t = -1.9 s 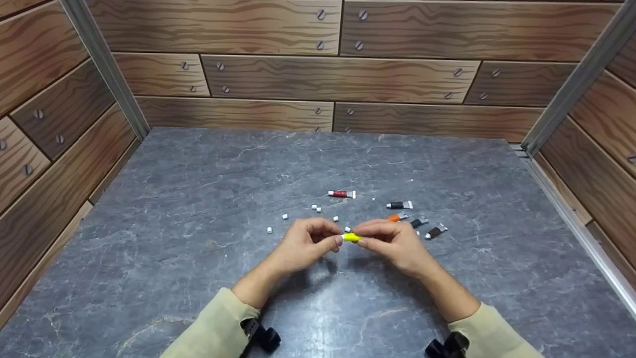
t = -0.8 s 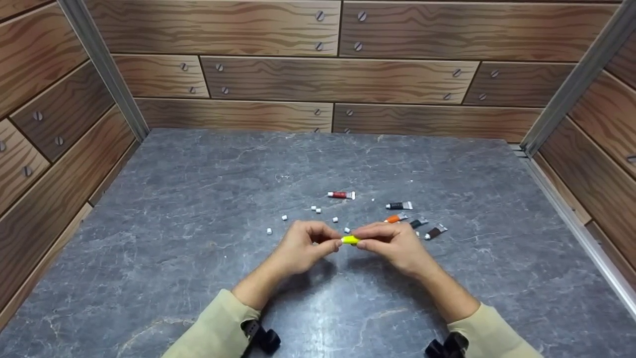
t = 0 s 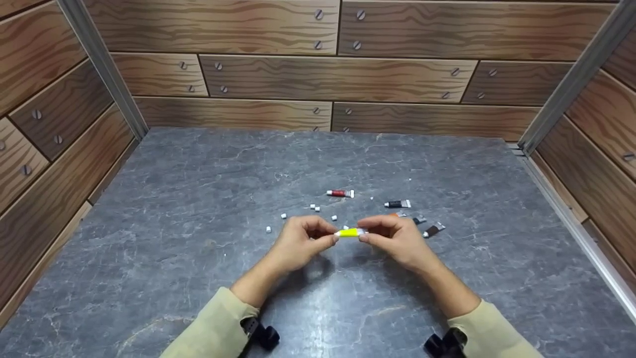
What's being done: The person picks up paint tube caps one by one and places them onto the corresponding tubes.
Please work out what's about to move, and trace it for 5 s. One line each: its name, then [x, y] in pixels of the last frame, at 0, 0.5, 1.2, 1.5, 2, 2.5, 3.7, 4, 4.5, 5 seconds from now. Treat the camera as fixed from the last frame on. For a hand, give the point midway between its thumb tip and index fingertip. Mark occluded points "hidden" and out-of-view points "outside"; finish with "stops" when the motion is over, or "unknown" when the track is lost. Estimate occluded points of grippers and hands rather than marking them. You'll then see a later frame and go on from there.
yellow paint tube: [350, 233] [348, 231] [346, 198] [344, 192] [339, 193] [339, 194] [338, 200] stops
left hand: [347, 239] [346, 237] [346, 205] [343, 199] [338, 198] [338, 200] [338, 205] [337, 206] [332, 201] [309, 191]
right hand: [367, 234] [367, 234] [366, 204] [363, 196] [356, 196] [356, 199] [355, 204] [354, 204] [363, 198] [396, 195]

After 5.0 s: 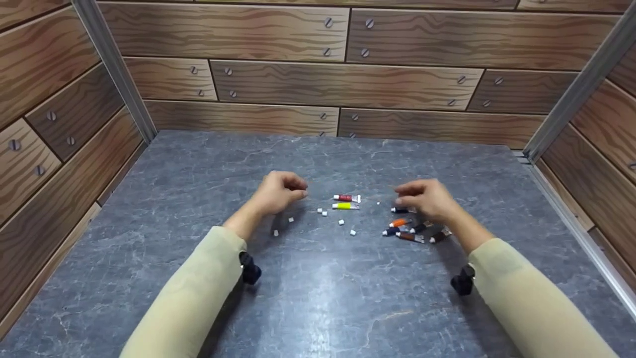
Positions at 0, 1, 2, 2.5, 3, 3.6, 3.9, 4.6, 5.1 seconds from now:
black paint tube: [402, 210] [404, 207] [408, 207] [404, 209] [398, 210] [392, 212] [389, 214] [380, 222] [373, 227]
small white tube cap: [353, 233] [353, 233] [353, 233] [353, 233] [353, 233] [352, 235] [350, 232] [337, 226] [337, 227]
left hand: [317, 195] [318, 215] [361, 236] [361, 237] [363, 238] [362, 239] [359, 237] [348, 232] [348, 231]
right hand: [403, 201] [406, 213] [409, 212] [407, 215] [400, 215] [396, 217] [391, 220] [382, 228] [376, 232]

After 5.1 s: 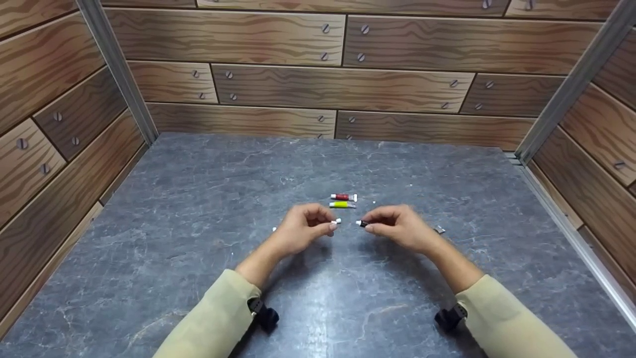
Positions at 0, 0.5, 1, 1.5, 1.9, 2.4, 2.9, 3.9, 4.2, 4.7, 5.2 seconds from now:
black paint tube: [369, 224] [364, 226] [364, 226] [361, 228] [360, 234] stops
small white tube cap: [334, 224] [334, 226] [335, 229] [337, 232] [339, 234] [341, 236] stops
left hand: [345, 228] [344, 232] [345, 233] [347, 236] [348, 239] stops
right hand: [372, 229] [370, 231] [370, 231] [370, 233] [369, 238] stops

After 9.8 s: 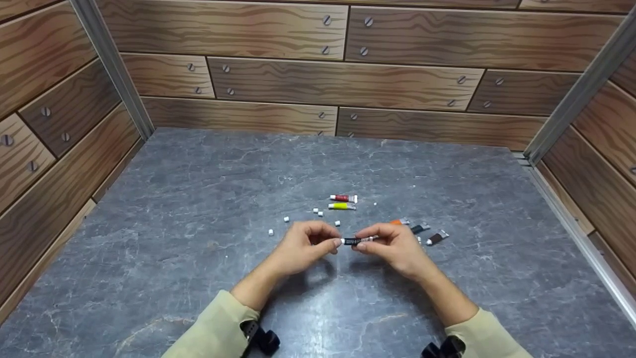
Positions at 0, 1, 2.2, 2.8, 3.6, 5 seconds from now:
black paint tube: [356, 241] [355, 241] [354, 242] [349, 226] [348, 205] [344, 211]
small white tube cap: [342, 241] [341, 241] [340, 243] [337, 227] [336, 205] [333, 210]
left hand: [351, 245] [350, 246] [350, 248] [346, 232] [345, 210] [342, 214]
right hand: [366, 245] [366, 245] [366, 245] [368, 228] [368, 207] [364, 213]

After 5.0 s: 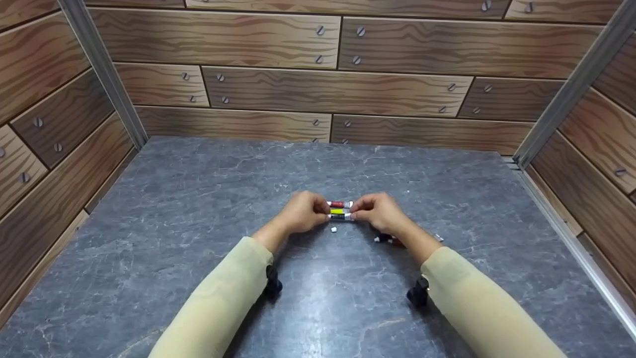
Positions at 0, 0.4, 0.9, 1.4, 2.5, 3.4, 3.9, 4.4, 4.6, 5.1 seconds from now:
dark brown paint tube: hidden hidden hidden hidden [434, 242] [432, 246] [433, 243] [428, 243] [424, 243] [413, 242]
left hand: [338, 220] [337, 221] [336, 222] [331, 215] [332, 228] [343, 234] stops
right hand: [360, 219] [360, 219] [358, 220] [372, 211] [434, 244] [434, 250] [435, 247] [430, 246] [427, 247] [416, 246]

